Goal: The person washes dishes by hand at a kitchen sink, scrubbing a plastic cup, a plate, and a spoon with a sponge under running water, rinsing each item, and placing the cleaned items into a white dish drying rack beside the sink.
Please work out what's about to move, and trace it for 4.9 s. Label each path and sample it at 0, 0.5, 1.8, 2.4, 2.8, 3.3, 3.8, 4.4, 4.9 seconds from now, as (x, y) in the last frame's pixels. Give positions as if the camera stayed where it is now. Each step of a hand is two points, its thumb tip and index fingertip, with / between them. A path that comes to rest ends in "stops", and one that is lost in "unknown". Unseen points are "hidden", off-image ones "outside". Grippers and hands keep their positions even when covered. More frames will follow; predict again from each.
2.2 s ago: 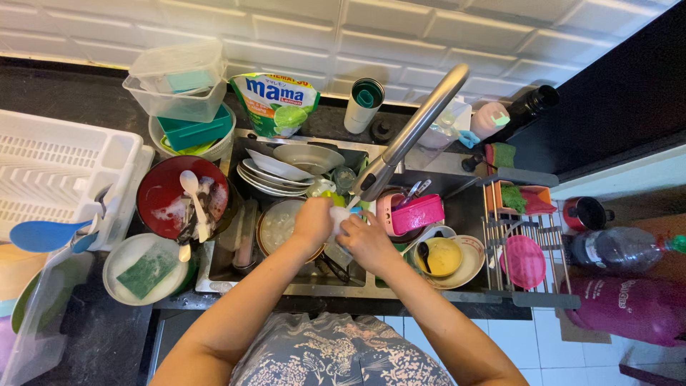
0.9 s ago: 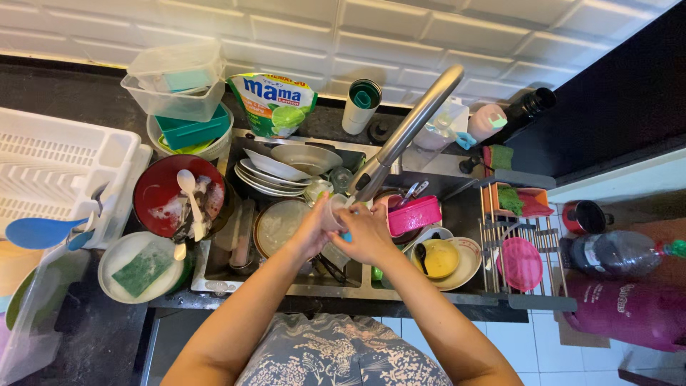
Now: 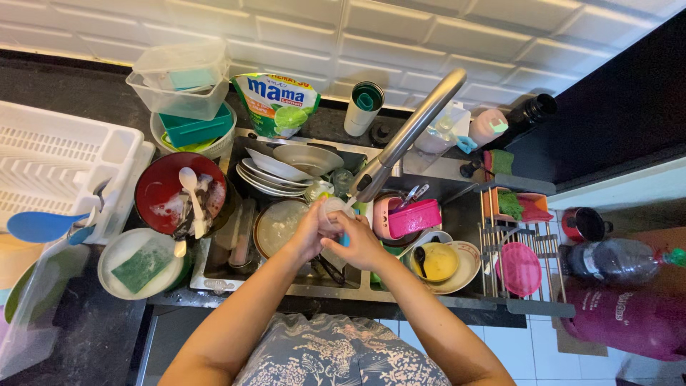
small clear plastic cup: (331, 213) (333, 216) (346, 219) (339, 204) (334, 209) (340, 208) (342, 213) (343, 222) (347, 220)
left hand: (323, 196)/(347, 216) (326, 200)/(345, 212) (338, 211)/(336, 209) (344, 210)/(334, 195) (319, 193)/(341, 208) (323, 197)/(346, 210) (322, 203)/(349, 217) (347, 217)/(340, 207) (349, 217)/(343, 196)
right hand: (323, 245)/(327, 222) (321, 240)/(329, 212) (354, 239)/(353, 237) (354, 202)/(342, 206) (328, 219)/(320, 202) (328, 226)/(331, 205) (330, 232)/(352, 196) (332, 240)/(341, 199) (333, 241)/(343, 198)

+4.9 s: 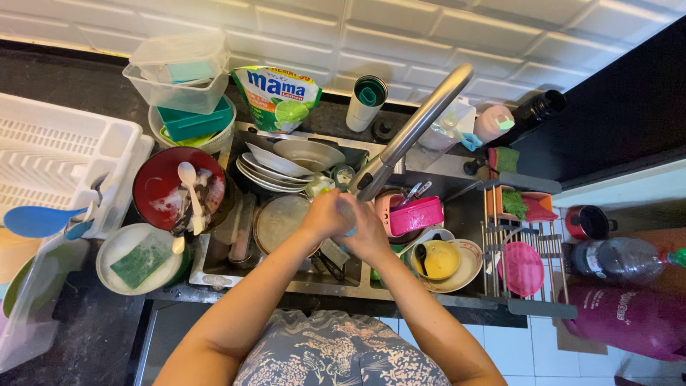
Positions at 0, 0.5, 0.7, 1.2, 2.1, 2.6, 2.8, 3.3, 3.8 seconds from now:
small clear plastic cup: (346, 218) (345, 216) (347, 204) (337, 208) (347, 207) (342, 209) (340, 214) (334, 210) (338, 221)
left hand: (349, 215)/(342, 193) (339, 213)/(338, 200) (345, 215)/(334, 188) (361, 231)/(345, 222) (356, 213)/(348, 190) (339, 190)/(341, 192) (339, 189)/(329, 195) (325, 192)/(345, 205) (333, 200)/(351, 211)
right hand: (331, 238)/(343, 196) (336, 236)/(341, 197) (340, 218)/(349, 189) (337, 219)/(339, 194) (360, 199)/(344, 203) (350, 207)/(342, 213) (337, 221)/(348, 213) (332, 239)/(335, 220) (336, 247)/(342, 236)

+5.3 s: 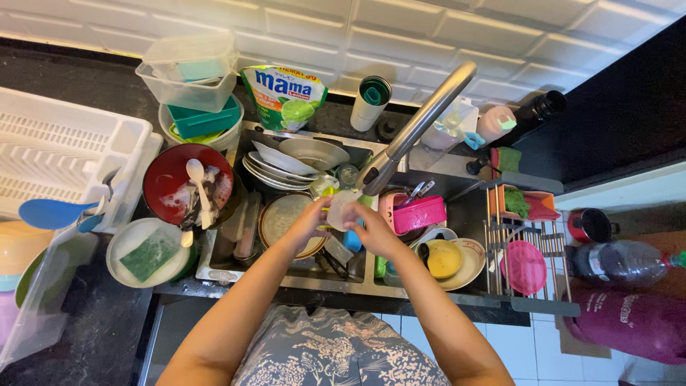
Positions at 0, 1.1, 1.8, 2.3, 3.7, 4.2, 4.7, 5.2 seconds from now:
small clear plastic cup: (343, 210) (315, 216) (213, 219) (41, 273) outside outside outside outside
left hand: (327, 202)/(336, 207) (326, 231)/(302, 205) (208, 240)/(165, 217) (15, 305)/outside outside outside outside (144, 232)/(124, 209)
right hand: (347, 228)/(346, 217) (319, 241)/(327, 202) (198, 247)/(207, 200) (17, 310)/outside outside outside outside (157, 229)/(141, 203)

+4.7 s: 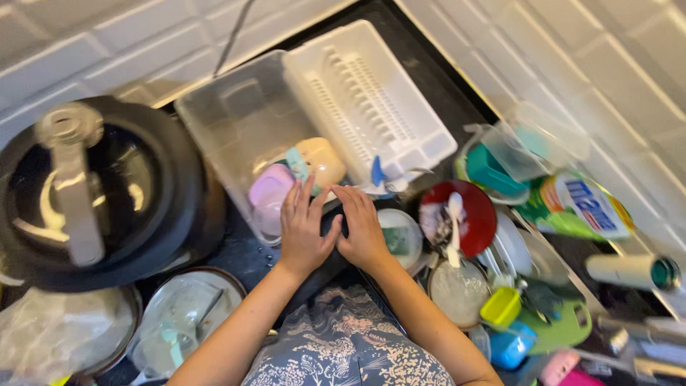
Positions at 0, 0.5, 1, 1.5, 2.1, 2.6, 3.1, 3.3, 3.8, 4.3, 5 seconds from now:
white plastic spoon: (456, 219) (456, 219) (456, 219) (461, 234) (541, 309) (534, 322) (529, 344) (530, 342) (524, 373) (530, 370) (552, 357)
left hand: (337, 219)/(325, 188) (445, 257)/(448, 230) (452, 263)/(454, 243) (468, 265)/(469, 238) (542, 362)/(543, 341) (551, 348)/(550, 357) (543, 356)/(540, 368) (551, 361)/(547, 376) (560, 346)/(558, 354) (563, 348)/(563, 363) (576, 353)/(577, 350)
right hand: (338, 220)/(335, 187) (443, 255)/(451, 229) (452, 256)/(455, 249) (489, 265)/(483, 258) (559, 345)/(554, 343) (564, 361)/(555, 363) (553, 342)/(551, 334) (552, 340)/(545, 335) (564, 353)/(546, 360) (555, 357)/(545, 364) (565, 369)/(568, 372)

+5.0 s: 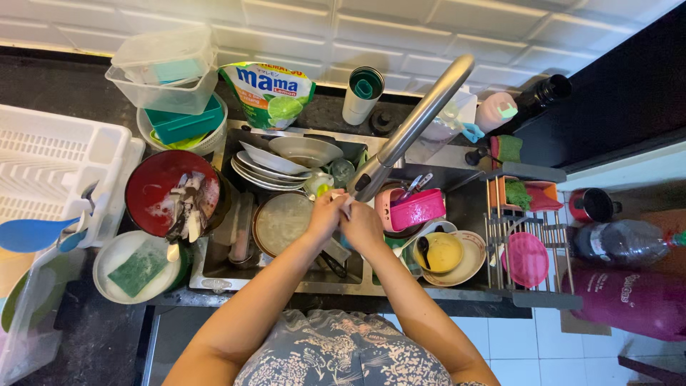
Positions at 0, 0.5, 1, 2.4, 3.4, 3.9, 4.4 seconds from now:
white plastic spoon: (346, 208) (335, 209) (327, 198) (337, 224) (326, 205) (332, 209) (333, 207)
left hand: (343, 194)/(346, 190) (326, 186)/(339, 190) (315, 187)/(333, 201) (346, 240)/(349, 222) (335, 207)/(319, 207) (328, 215)/(326, 207) (332, 212)/(333, 214)
right hand: (339, 214)/(347, 212) (335, 219)/(338, 198) (331, 201)/(327, 202) (337, 182)/(336, 196) (341, 197)/(336, 195) (343, 200)/(334, 196) (333, 213)/(336, 197)

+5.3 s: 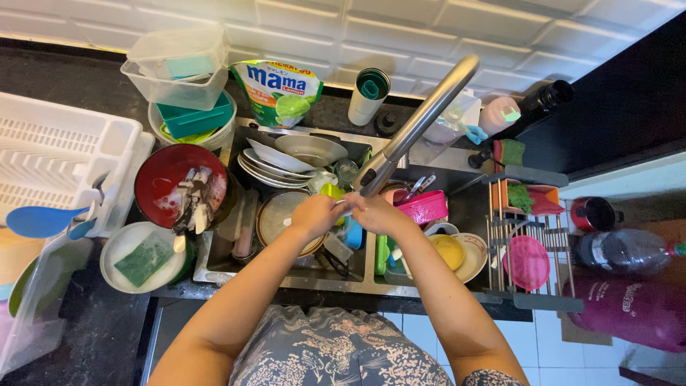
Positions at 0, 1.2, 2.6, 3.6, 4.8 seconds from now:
white plastic spoon: (337, 206) (217, 267) (230, 250) (303, 215) hidden
green and yellow sponge: (144, 259) (144, 259) (206, 209) (314, 208) (308, 200)
left hand: (350, 207)/(334, 217) (224, 266)/(232, 263) (233, 249)/(239, 229) (303, 218)/(307, 210) (290, 222)/(292, 218)
right hand: (352, 211)/(344, 198) (174, 243)/(163, 241) (214, 227)/(193, 183) (308, 219)/(316, 189) (307, 185)/(312, 171)

